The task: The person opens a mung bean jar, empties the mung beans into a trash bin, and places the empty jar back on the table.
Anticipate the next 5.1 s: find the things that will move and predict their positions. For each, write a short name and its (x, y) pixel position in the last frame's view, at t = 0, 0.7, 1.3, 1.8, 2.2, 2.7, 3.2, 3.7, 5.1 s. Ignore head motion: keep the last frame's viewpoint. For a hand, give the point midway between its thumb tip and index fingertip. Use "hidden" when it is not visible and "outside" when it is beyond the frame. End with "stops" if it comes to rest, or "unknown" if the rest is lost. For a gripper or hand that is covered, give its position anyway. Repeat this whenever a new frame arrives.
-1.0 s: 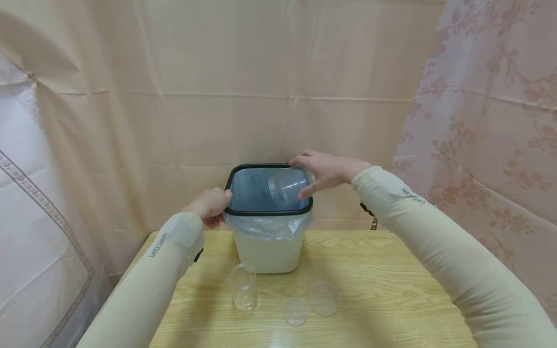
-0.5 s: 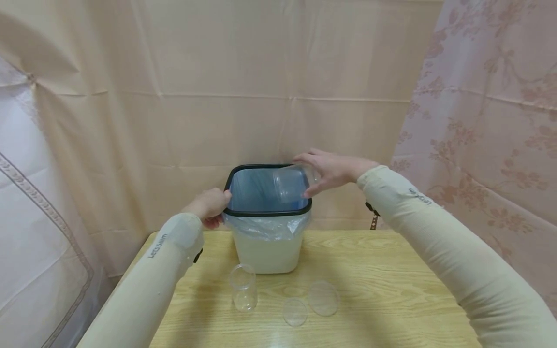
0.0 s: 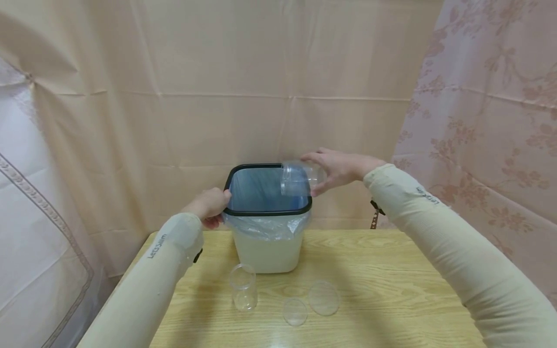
wide clear plastic jar: (302, 179) (305, 177) (311, 176) (316, 177) (321, 181) (326, 186) (331, 193) (334, 201) (353, 234)
right hand: (307, 176) (310, 176) (320, 176) (322, 179) (323, 183) (327, 188) (331, 194) (334, 202) (354, 232)

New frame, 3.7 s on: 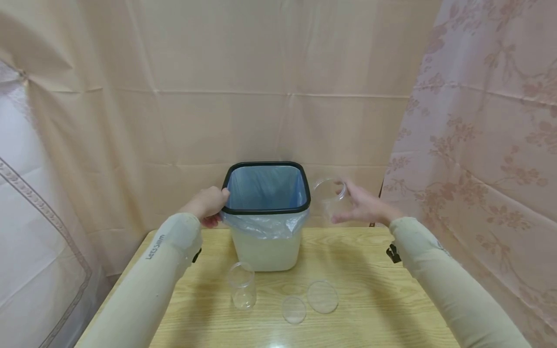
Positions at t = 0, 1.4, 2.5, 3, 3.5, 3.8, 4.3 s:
wide clear plastic jar: (332, 199) (352, 232) (350, 259) (352, 261) stops
right hand: (333, 200) (353, 230) (353, 255) (355, 259) stops

